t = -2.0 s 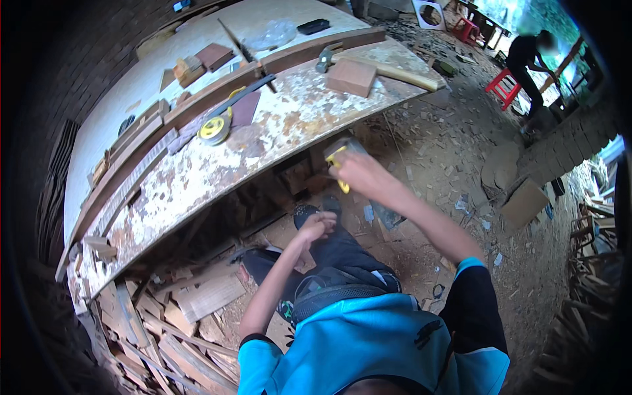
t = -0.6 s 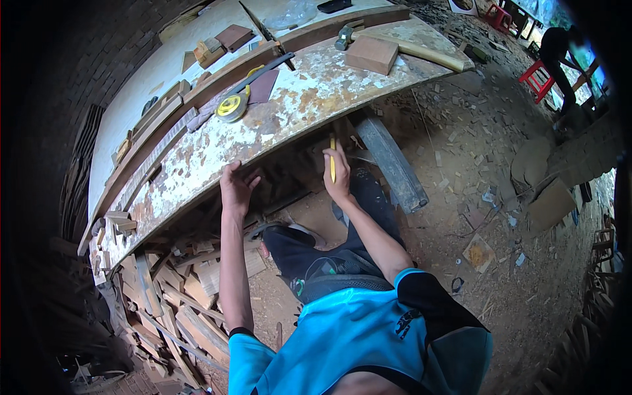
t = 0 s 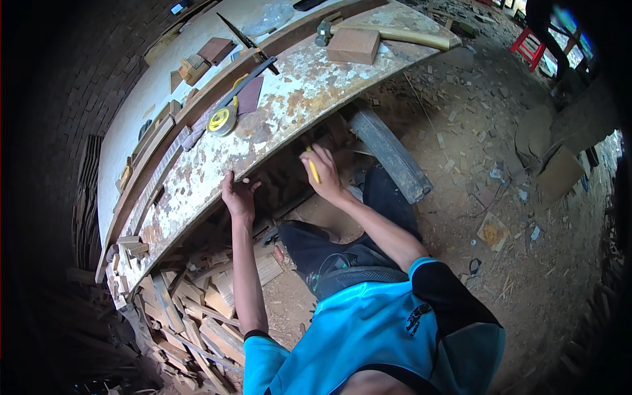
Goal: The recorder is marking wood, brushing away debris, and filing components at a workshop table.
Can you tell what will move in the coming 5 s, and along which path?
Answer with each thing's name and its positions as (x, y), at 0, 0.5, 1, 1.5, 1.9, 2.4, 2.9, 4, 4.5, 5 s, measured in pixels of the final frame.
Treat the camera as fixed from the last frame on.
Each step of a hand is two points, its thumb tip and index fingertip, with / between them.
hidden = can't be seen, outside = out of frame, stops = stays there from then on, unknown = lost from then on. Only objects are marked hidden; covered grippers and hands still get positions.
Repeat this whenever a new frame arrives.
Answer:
yellow-handled paintbrush: (312, 164) (302, 156) (267, 185) (240, 213) (185, 258) hidden hidden (284, 180) (291, 202) (311, 187)
left hand: (226, 172)/(233, 168) (227, 168)/(232, 163) (230, 167)/(240, 167) (226, 227)/(240, 224) (189, 248)/(193, 247) (200, 240)/(197, 246) (238, 203)/(236, 208) (279, 187)/(277, 177) (275, 188)/(280, 185) (266, 190)/(277, 185)
right hand: (306, 164)/(303, 158) (302, 157)/(293, 153) (266, 183)/(264, 183) (241, 214)/(233, 213) (250, 199)/(227, 190) (278, 160)/(251, 137) (270, 157)/(249, 135) (308, 226)/(300, 211) (303, 214)/(293, 204) (302, 192)/(299, 187)

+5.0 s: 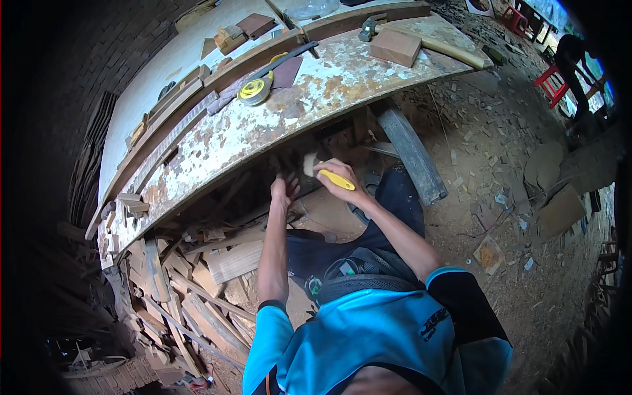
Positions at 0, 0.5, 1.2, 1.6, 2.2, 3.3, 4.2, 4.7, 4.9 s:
yellow-handled paintbrush: (329, 175) (337, 162) (292, 153) (267, 184) (433, 116) (438, 126) (386, 44) (350, 64) (313, 116)
left hand: (279, 172)/(290, 169) (278, 161)/(301, 162) (246, 169)/(235, 180) (212, 187)/(219, 180) (242, 140)/(245, 141) (249, 145)/(259, 166) (260, 152)/(277, 172) (276, 184)/(278, 186) (260, 107)/(258, 98)
right hand: (320, 178)/(317, 172) (325, 164)/(322, 155) (298, 144)/(295, 144) (267, 178)/(258, 174) (430, 111)/(426, 110) (422, 130)/(424, 137) (380, 64)/(380, 61) (353, 88)/(343, 77) (325, 115)/(314, 105)

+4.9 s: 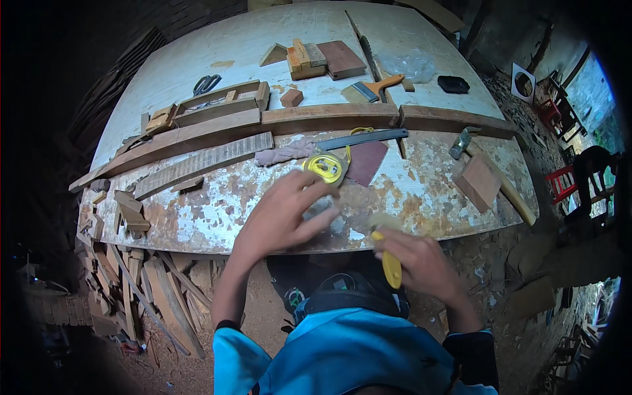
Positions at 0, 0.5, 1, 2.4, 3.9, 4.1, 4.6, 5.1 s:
yellow-handled paintbrush: (387, 257) (314, 258) (429, 133) (413, 159) stops
saw-marked wooden strip: (202, 162) (202, 162) (196, 166) (167, 83) (354, 99) (353, 108) stops
maroon and green sandpaper: (366, 162) (366, 162) (366, 162) (358, 161) (417, 106) (398, 124) (402, 105) (381, 121)
yellow tape measure: (324, 168) (339, 175) (317, 178) stops
left hand: (334, 217)/(332, 198) (353, 190)/(358, 158) (286, 153)/(290, 136) unknown
right hand: (394, 250)/(389, 237) (327, 253)/(322, 244) (429, 148)/(436, 148) (358, 195)/(347, 170) (404, 114)/(415, 89) (381, 135)/(399, 98) (374, 121)/(390, 87) (374, 123)/(385, 95)

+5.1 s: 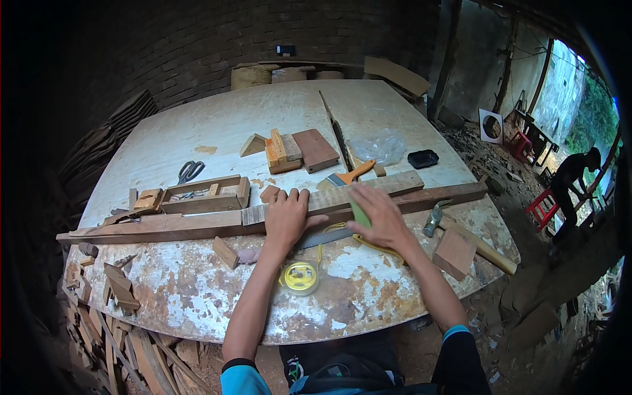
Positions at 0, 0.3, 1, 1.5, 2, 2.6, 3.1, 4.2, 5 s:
maroon and green sandpaper: (359, 211) (389, 188) (400, 186) (388, 189) (373, 203) (393, 182) (403, 169) (340, 205) (368, 183)
left hand: (328, 217)/(303, 198) (329, 218)/(305, 200) (331, 217)/(307, 199) (332, 214)/(309, 197) (328, 214)/(306, 198) (329, 215)/(305, 196) (326, 206)/(310, 183) (324, 210)/(312, 198) (320, 203)/(306, 201)
right hand: (353, 216)/(362, 186) (367, 207)/(375, 180) (380, 200)/(387, 176) (384, 190)/(393, 169) (373, 199)/(377, 179) (383, 195)/(388, 172) (396, 174)/(407, 152) (344, 214)/(350, 183) (354, 199)/(360, 169)

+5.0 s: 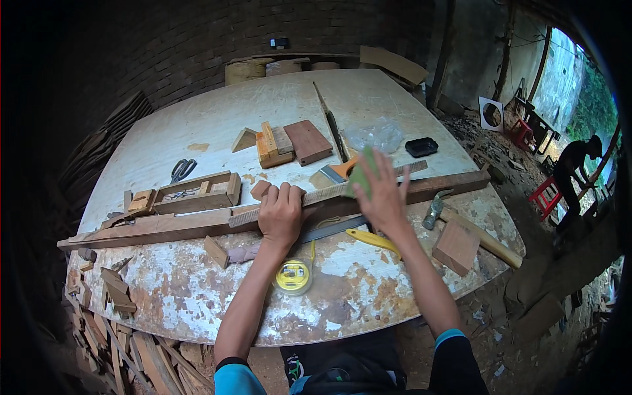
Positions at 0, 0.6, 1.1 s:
maroon and green sandpaper: (361, 175) (341, 191) (348, 193)

